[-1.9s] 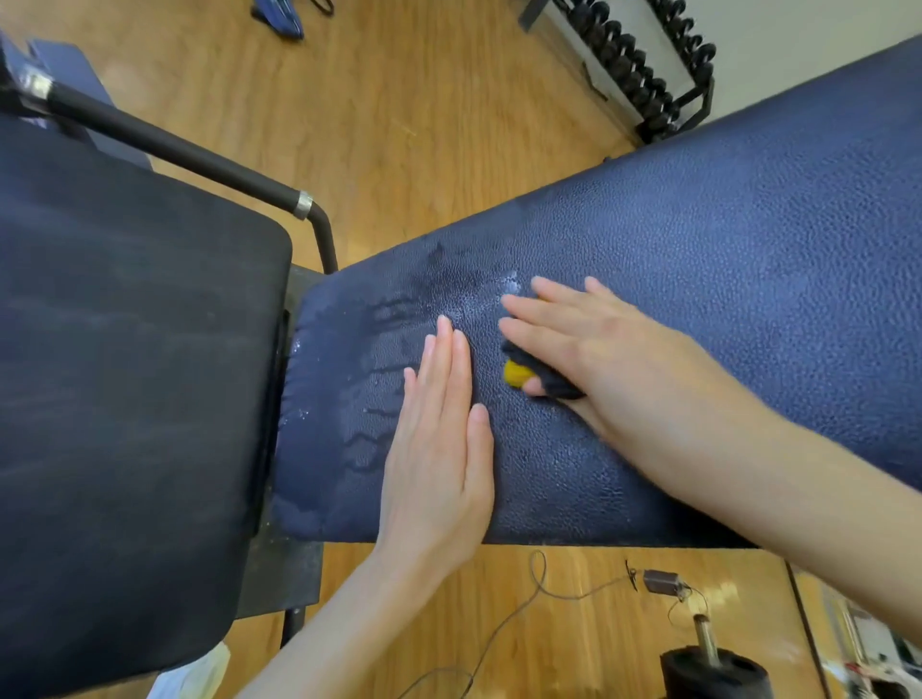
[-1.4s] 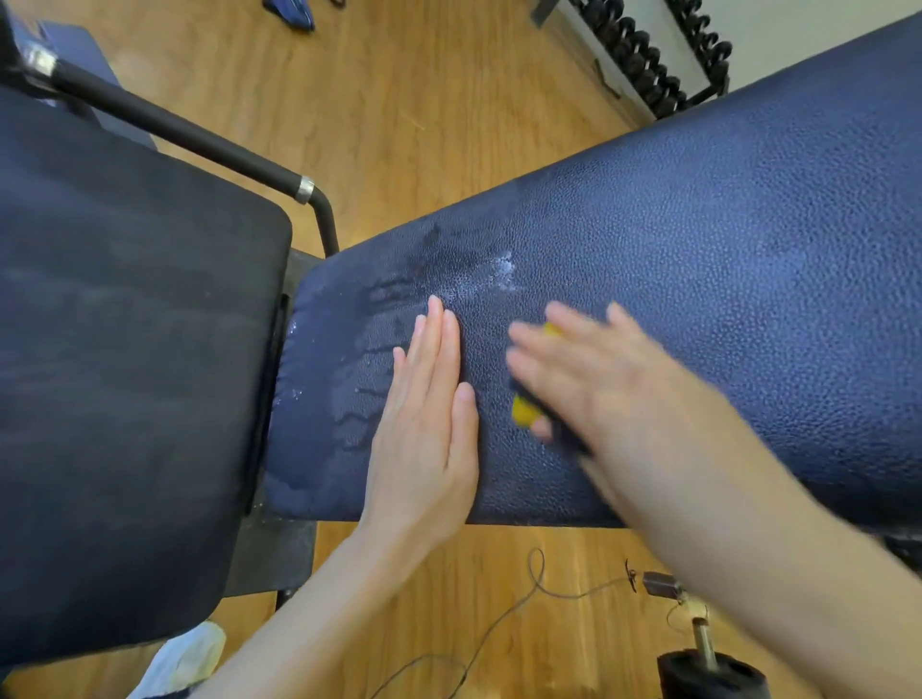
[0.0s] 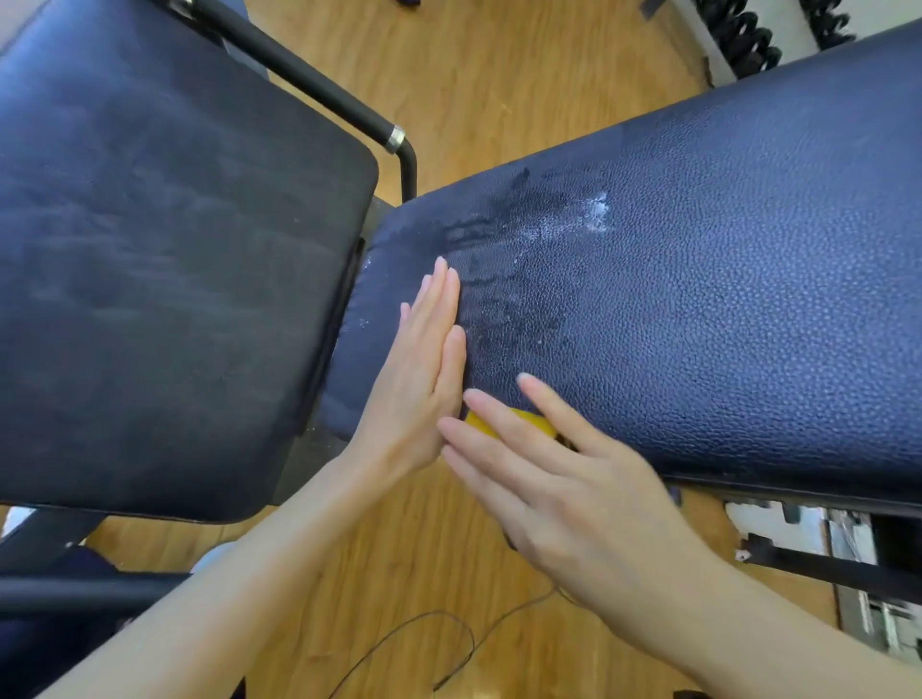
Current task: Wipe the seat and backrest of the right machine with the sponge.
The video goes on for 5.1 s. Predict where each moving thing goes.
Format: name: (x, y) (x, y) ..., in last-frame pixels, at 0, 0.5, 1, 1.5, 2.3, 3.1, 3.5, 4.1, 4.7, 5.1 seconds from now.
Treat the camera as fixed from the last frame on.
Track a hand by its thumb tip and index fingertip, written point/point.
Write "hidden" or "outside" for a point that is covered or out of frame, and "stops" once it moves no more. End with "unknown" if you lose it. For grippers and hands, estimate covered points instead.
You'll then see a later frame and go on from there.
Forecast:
yellow and black sponge: (516, 429) (515, 407) (586, 322) (517, 288) (601, 285) (625, 226) (568, 280) (569, 157) (495, 168) (460, 180)
left hand: (454, 329)/(450, 269) (453, 328)/(449, 270) (453, 329)/(450, 267) (456, 328)/(453, 269) (469, 306)/(472, 246) (468, 314)/(478, 250) (468, 308)/(476, 251) (469, 308)/(477, 244) (437, 289)/(443, 233) (437, 293)/(442, 238)
right hand: (508, 469)/(479, 443) (523, 399)/(522, 354) (597, 301)/(605, 265) (529, 278)/(538, 262) (613, 284)/(609, 232) (657, 245)/(636, 176) (597, 275)/(563, 228) (555, 158)/(554, 138) (481, 169)/(487, 160) (449, 181)/(452, 172)

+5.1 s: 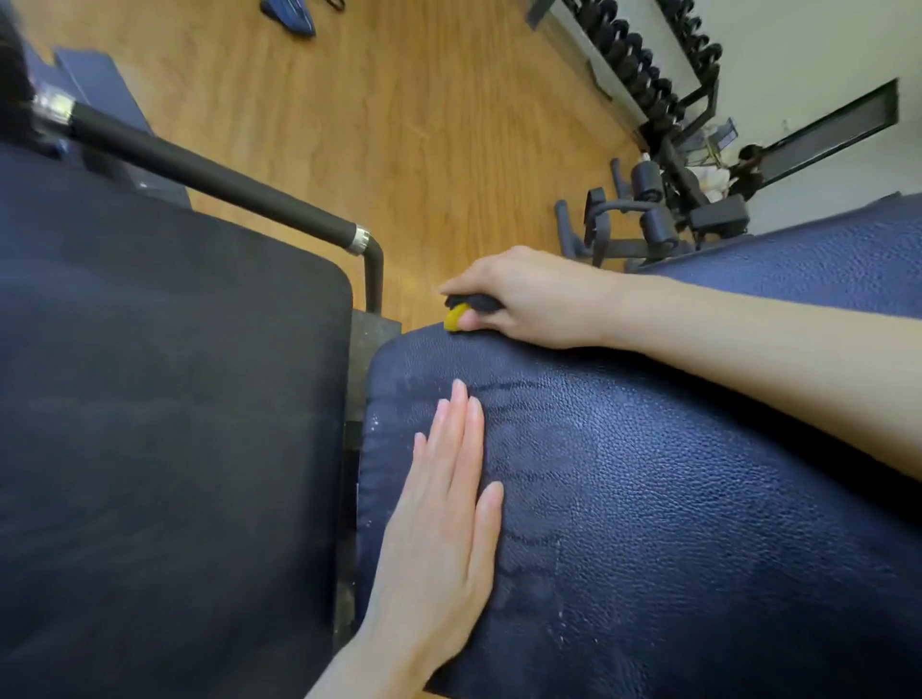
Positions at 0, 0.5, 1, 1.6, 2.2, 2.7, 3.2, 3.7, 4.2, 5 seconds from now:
yellow and black sponge: (468, 307) (499, 395) (479, 344) (497, 453) (593, 450) (519, 419) (539, 516) (520, 489) (592, 626) (449, 671)
left hand: (492, 481)/(475, 399) (479, 488)/(455, 410) (476, 490)/(452, 412) (466, 510)/(437, 436) (462, 513)/(434, 434) (456, 518)/(430, 441) (434, 590)/(409, 509) (435, 590)/(411, 507) (428, 587)/(413, 512) (394, 623)/(366, 548)
right hand: (460, 315)/(453, 294) (508, 391)/(482, 358) (490, 339)/(464, 302) (513, 452)/(478, 411) (587, 463)/(550, 404) (529, 437)/(496, 385) (542, 530)/(506, 474) (521, 511)/(493, 455) (584, 645)/(543, 560) outside/(440, 637)

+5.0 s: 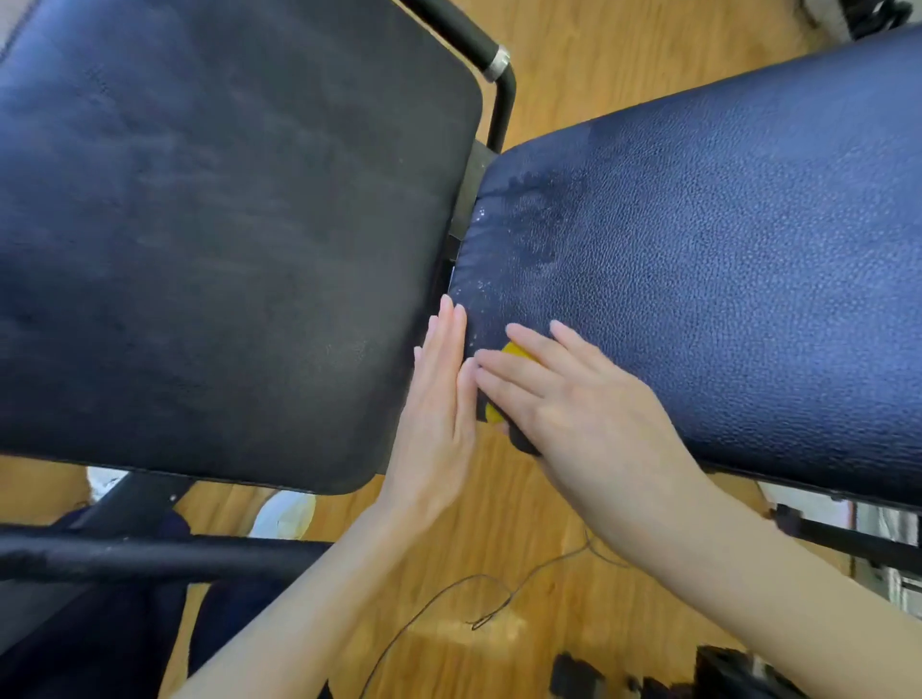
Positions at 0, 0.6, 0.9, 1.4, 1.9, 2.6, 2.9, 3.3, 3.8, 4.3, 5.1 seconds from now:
yellow and black sponge: (507, 398) (532, 372) (518, 357) (518, 289) (602, 259) (505, 238) (624, 201) (576, 171) (514, 175) (542, 169) (473, 170)
left hand: (466, 364)/(453, 309) (467, 365)/(454, 306) (476, 359)/(471, 301) (478, 354)/(472, 296) (499, 305)/(483, 247) (508, 311)/(485, 244) (507, 306)/(489, 246) (494, 278)/(482, 222) (510, 284)/(501, 224) (510, 283)/(502, 226) (511, 304)/(495, 243)
right hand: (521, 416)/(504, 381) (553, 377)/(532, 340) (532, 337)/(529, 315) (546, 297)/(533, 256) (622, 286)/(606, 218) (523, 213)/(513, 211) (642, 237)/(635, 170) (590, 176)/(580, 158) (543, 188)/(538, 173) (539, 152)/(535, 153) (497, 151)/(488, 166)

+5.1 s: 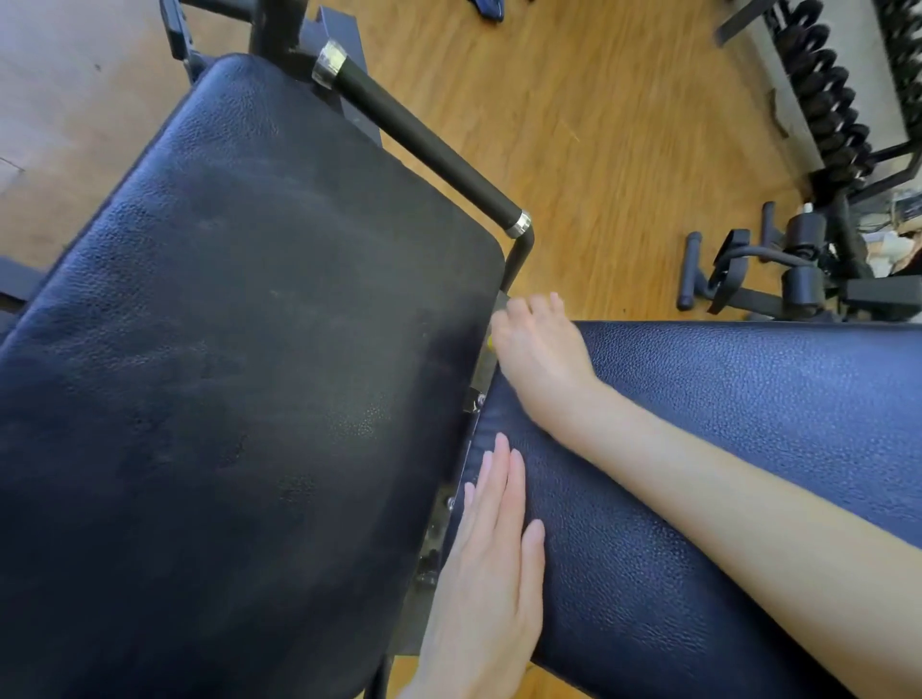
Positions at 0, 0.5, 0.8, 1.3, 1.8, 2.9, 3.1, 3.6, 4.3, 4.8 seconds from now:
yellow and black sponge: (494, 342) (555, 396) (522, 409) (525, 416) (472, 433) (493, 423) (472, 474) (443, 522) (434, 590) (535, 657)
left hand: (532, 520)/(517, 441) (501, 528)/(481, 454) (508, 523)/(482, 450) (502, 522)/(481, 449) (502, 571)/(473, 489) (519, 610)/(472, 520) (508, 624)/(463, 527) (389, 575)/(381, 499) stops
right hand: (520, 333)/(508, 335) (546, 394)/(540, 392) (525, 401)/(509, 398) (513, 408)/(506, 399) (464, 416)/(454, 409) (479, 426)/(470, 409) (452, 476)/(437, 454) (427, 537)/(406, 506) (421, 598)/(412, 577) (558, 682)/(533, 671)

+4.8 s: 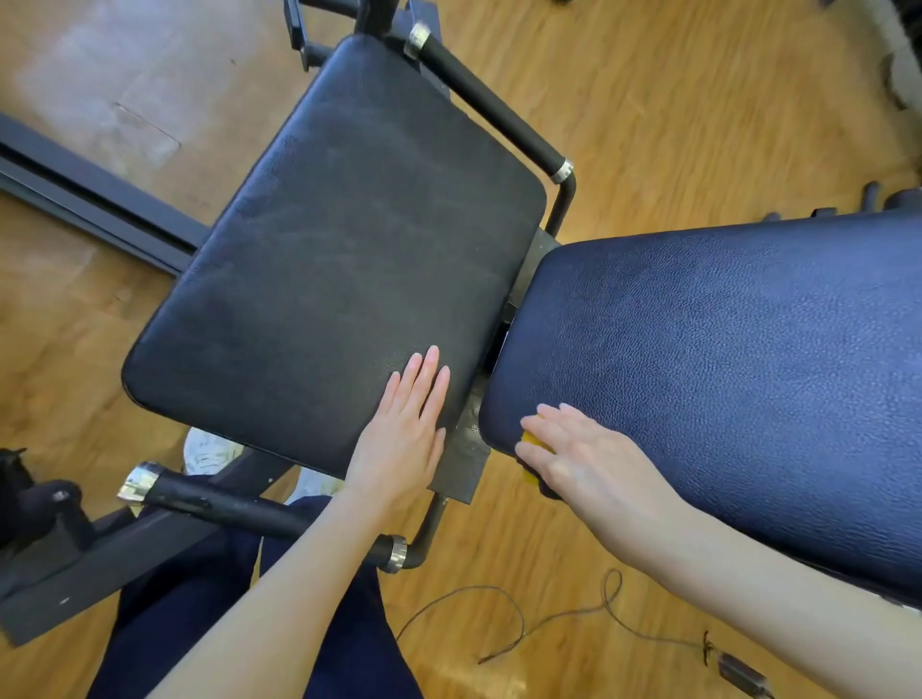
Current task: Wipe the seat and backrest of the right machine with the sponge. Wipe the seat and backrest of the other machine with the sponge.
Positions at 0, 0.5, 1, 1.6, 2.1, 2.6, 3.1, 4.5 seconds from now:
yellow and black sponge: (540, 454) (501, 436) (426, 384) (389, 389) (160, 475) hidden hidden hidden
left hand: (437, 422)/(437, 364) (388, 441)/(393, 370) (377, 413)/(373, 331) (262, 458)/(235, 363) outside unknown
right hand: (554, 463)/(539, 469) (506, 485)/(483, 423) (427, 421)/(410, 366) (390, 433)/(361, 377) (194, 513)/(73, 474) unknown

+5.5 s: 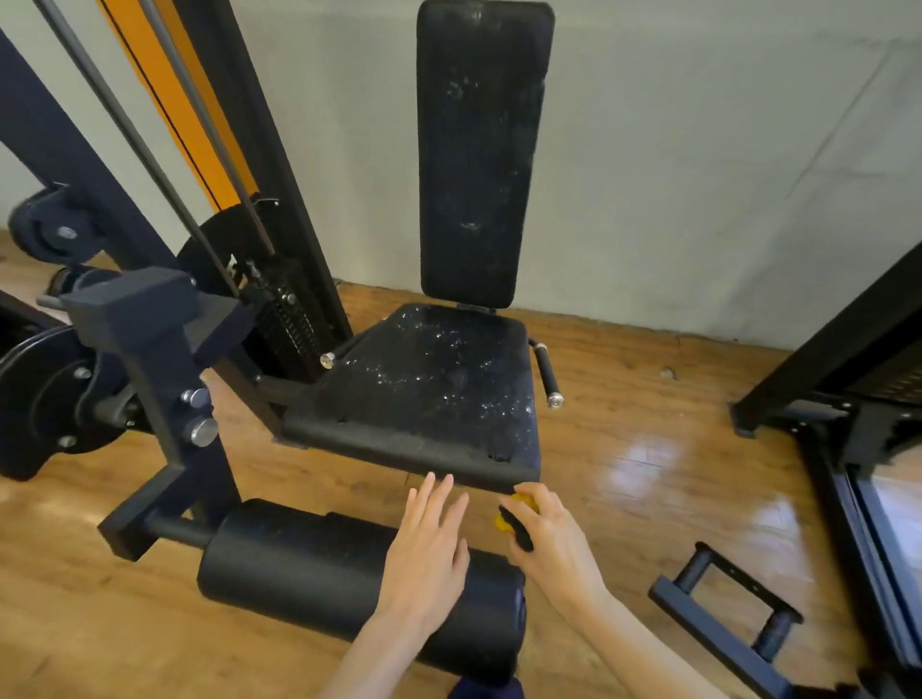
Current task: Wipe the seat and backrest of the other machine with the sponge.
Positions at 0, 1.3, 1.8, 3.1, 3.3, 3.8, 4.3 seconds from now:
yellow and black sponge: (516, 519) (496, 492) (513, 450) (510, 465) (511, 471) (510, 493) (474, 476)
left hand: (465, 522)/(465, 472) (443, 484)/(454, 448) (460, 458)/(465, 425) (462, 453)/(465, 423) stops
right hand: (505, 538)/(497, 498) (488, 501)/(501, 472) (503, 453)/(517, 433) (506, 472)/(511, 447) (503, 467)/(509, 442) (504, 490)/(507, 470) (474, 473)/(480, 448)

